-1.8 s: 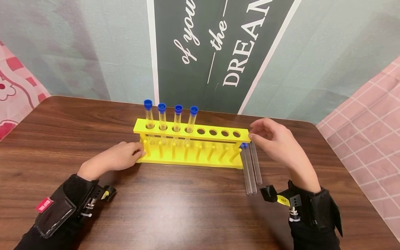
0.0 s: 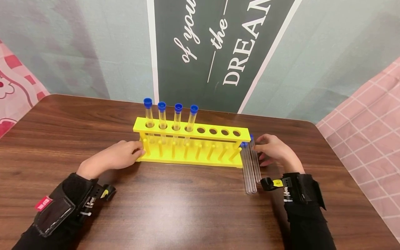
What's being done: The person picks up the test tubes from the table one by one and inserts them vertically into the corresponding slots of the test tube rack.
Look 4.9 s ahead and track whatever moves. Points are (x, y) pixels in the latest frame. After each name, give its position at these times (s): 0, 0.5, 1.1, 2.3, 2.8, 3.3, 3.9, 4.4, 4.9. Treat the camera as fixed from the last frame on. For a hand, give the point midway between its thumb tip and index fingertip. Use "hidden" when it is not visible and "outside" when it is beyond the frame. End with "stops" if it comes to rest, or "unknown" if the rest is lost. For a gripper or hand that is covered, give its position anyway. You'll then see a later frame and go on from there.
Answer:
clear test tube with blue cap: (255, 159) (256, 159) (257, 159) (261, 155) (261, 151) (254, 149) (229, 152) (214, 152) (214, 154)
right hand: (260, 146) (258, 149) (258, 150) (264, 146) (265, 140) (256, 141) (233, 151) (219, 154) (217, 156)

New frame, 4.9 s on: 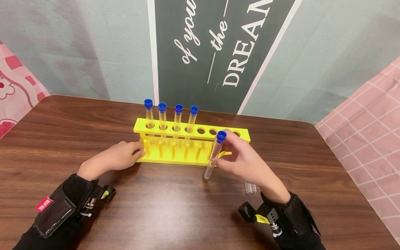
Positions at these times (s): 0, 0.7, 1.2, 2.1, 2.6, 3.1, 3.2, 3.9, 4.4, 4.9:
clear test tube with blue cap: (214, 155) (219, 158) (216, 156) (214, 143) (211, 140) (210, 139) (210, 138) (217, 119) (213, 107) (211, 108)
right hand: (217, 157) (223, 159) (219, 158) (217, 142) (213, 138) (213, 137) (213, 136) (219, 118) (216, 105) (213, 105)

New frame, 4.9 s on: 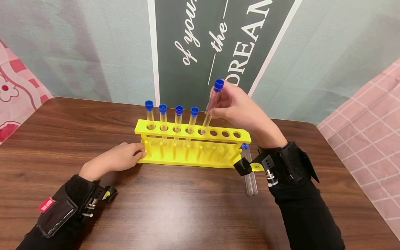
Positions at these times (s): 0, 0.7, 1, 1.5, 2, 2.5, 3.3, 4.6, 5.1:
clear test tube with blue cap: (211, 109) (207, 119) (206, 121) (205, 125) (204, 127) stops
right hand: (213, 106) (210, 117) (209, 120) (208, 124) (209, 126) (207, 128) (216, 128) (253, 135) (260, 139)

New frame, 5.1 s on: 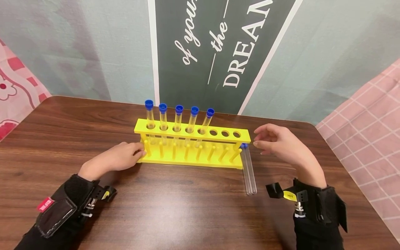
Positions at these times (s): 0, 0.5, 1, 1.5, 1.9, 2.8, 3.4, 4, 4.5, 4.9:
right hand: (260, 139) (258, 143) (255, 147) (253, 152) (252, 153) (252, 154) (253, 155) (254, 155) stops

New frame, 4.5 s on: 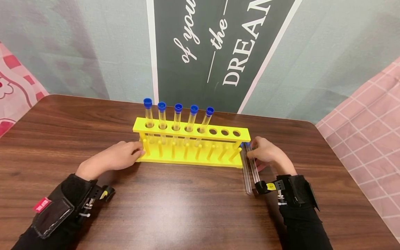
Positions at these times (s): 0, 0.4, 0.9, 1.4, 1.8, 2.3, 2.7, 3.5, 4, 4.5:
clear test tube with blue cap: (254, 168) (254, 167) (255, 166) (257, 163) (259, 160) (261, 156) (260, 152) (241, 149) (232, 151) (227, 151)
right hand: (255, 152) (256, 151) (256, 150) (259, 148) (262, 146) (264, 141) (264, 140) (248, 145) (238, 147) (233, 149)

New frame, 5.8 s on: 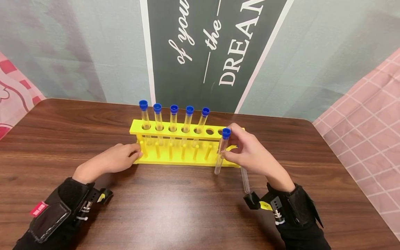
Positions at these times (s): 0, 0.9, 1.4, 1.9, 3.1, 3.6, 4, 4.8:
clear test tube with blue cap: (222, 151) (223, 143) (221, 142) (220, 142) (224, 128) (227, 120) (227, 110) (218, 110)
right hand: (225, 148) (228, 140) (227, 138) (226, 138) (231, 122) (234, 113) (234, 102) (224, 103)

